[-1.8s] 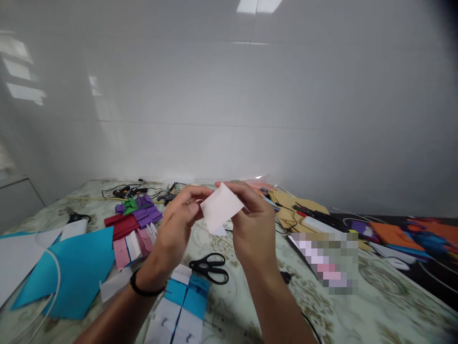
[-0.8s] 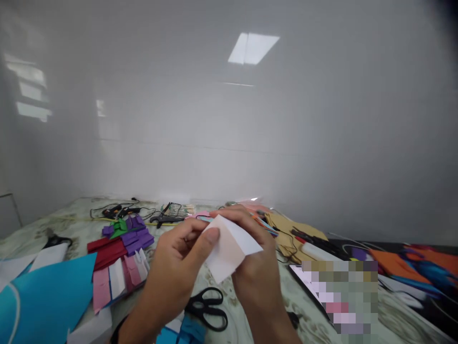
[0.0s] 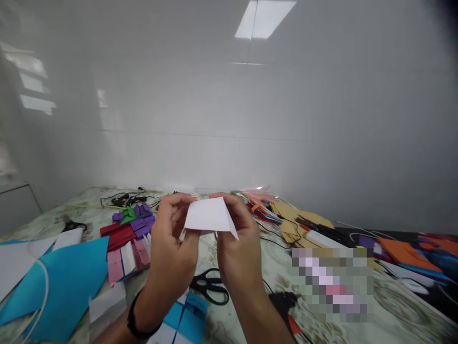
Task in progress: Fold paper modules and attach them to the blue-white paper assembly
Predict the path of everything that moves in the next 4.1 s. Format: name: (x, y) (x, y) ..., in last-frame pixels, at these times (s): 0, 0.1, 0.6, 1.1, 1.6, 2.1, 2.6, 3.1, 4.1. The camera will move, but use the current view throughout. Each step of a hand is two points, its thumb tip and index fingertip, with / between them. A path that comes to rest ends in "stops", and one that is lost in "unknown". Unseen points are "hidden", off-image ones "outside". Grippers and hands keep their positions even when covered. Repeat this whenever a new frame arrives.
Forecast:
white folded paper module: (210, 216) (206, 220) (205, 229) (208, 215) (204, 211) (198, 240) outside outside outside
left hand: (197, 212)/(193, 203) (199, 218)/(195, 200) (198, 218)/(196, 209) (199, 217)/(202, 202) (172, 206)/(195, 198) (199, 233)/(196, 226) (189, 326)/outside (186, 340)/outside unknown
right hand: (205, 211)/(208, 200) (200, 215)/(206, 201) (205, 215)/(212, 206) (216, 216)/(214, 195) (233, 224)/(215, 200) (206, 234)/(206, 221) (195, 332)/outside (201, 343)/outside (204, 332)/outside

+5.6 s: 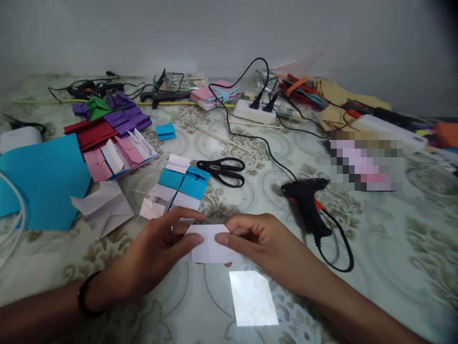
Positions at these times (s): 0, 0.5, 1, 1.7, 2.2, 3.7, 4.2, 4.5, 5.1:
white folded paper module: (210, 244) (214, 263) (212, 278) (210, 262) (218, 266) (205, 258) (209, 267) (208, 269) (208, 260)
left hand: (202, 237)/(202, 223) (203, 252)/(214, 257) (205, 273)/(226, 275) (206, 255)/(219, 246) (207, 250)/(204, 256) (207, 243)/(199, 257) (200, 238)/(205, 239) (196, 245)/(204, 254) (203, 238)/(205, 240)
right hand: (213, 234)/(229, 251) (212, 244)/(229, 265) (214, 251)/(225, 270) (241, 239)/(253, 250) (223, 251)/(234, 259) (207, 246)/(218, 246) (215, 235)/(216, 239) (216, 241)/(216, 243) (211, 240)/(216, 246)

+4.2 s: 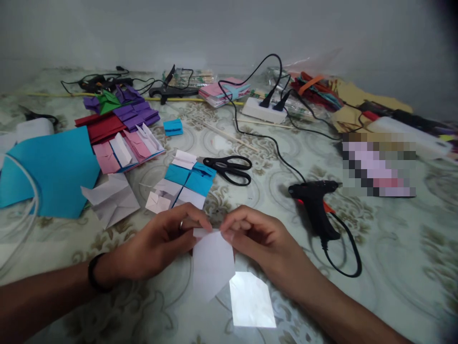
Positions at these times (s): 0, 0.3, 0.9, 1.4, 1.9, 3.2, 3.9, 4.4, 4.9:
white folded paper module: (213, 261) (211, 262) (211, 254) (211, 257) (214, 254) (216, 260) (213, 266) (210, 253) (212, 249)
left hand: (204, 231)/(210, 234) (200, 238)/(208, 247) (207, 232)/(209, 234) (206, 237)/(208, 241) (207, 235)/(211, 235) (209, 237)/(211, 246) (212, 240)/(213, 245) (205, 229)/(207, 229) (209, 244)/(211, 235)
right hand: (220, 230)/(221, 234) (221, 236)/(220, 238) (215, 235)/(220, 241) (213, 238)/(214, 239) (213, 236)/(216, 239) (212, 236)/(222, 250) (215, 235)/(219, 250) (221, 268)/(210, 260) (218, 269)/(216, 270)

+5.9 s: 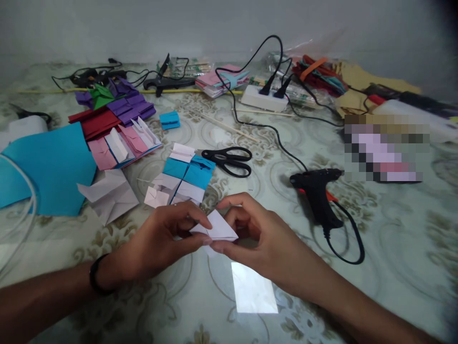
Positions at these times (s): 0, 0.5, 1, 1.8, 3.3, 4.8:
white folded paper module: (215, 228) (209, 234) (207, 230) (209, 234) (203, 244) (212, 233)
left hand: (213, 239)/(209, 231) (211, 241)/(215, 222) (209, 237)/(213, 240) (213, 243)/(213, 235) (208, 260)/(225, 225) unknown
right hand: (211, 242)/(216, 218) (210, 233)/(228, 246) (215, 224)/(226, 240) (211, 236)/(227, 255) (212, 252)/(214, 253) (214, 237)/(214, 239)

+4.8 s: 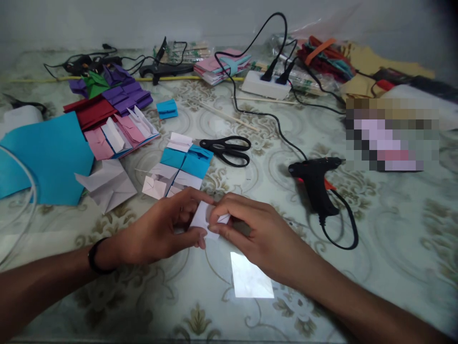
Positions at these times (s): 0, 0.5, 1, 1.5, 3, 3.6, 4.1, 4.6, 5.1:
white folded paper module: (208, 220) (205, 212) (206, 210) (207, 216) (206, 217) (205, 220) (206, 221) (205, 214) (204, 213)
right hand: (210, 224)/(210, 226) (208, 216)/(219, 236) (201, 229)/(219, 241) (208, 215)/(227, 235) (210, 220)/(211, 223) (214, 222)/(212, 230) (220, 218)/(214, 233) (212, 209)/(217, 211) (204, 219)/(222, 235)

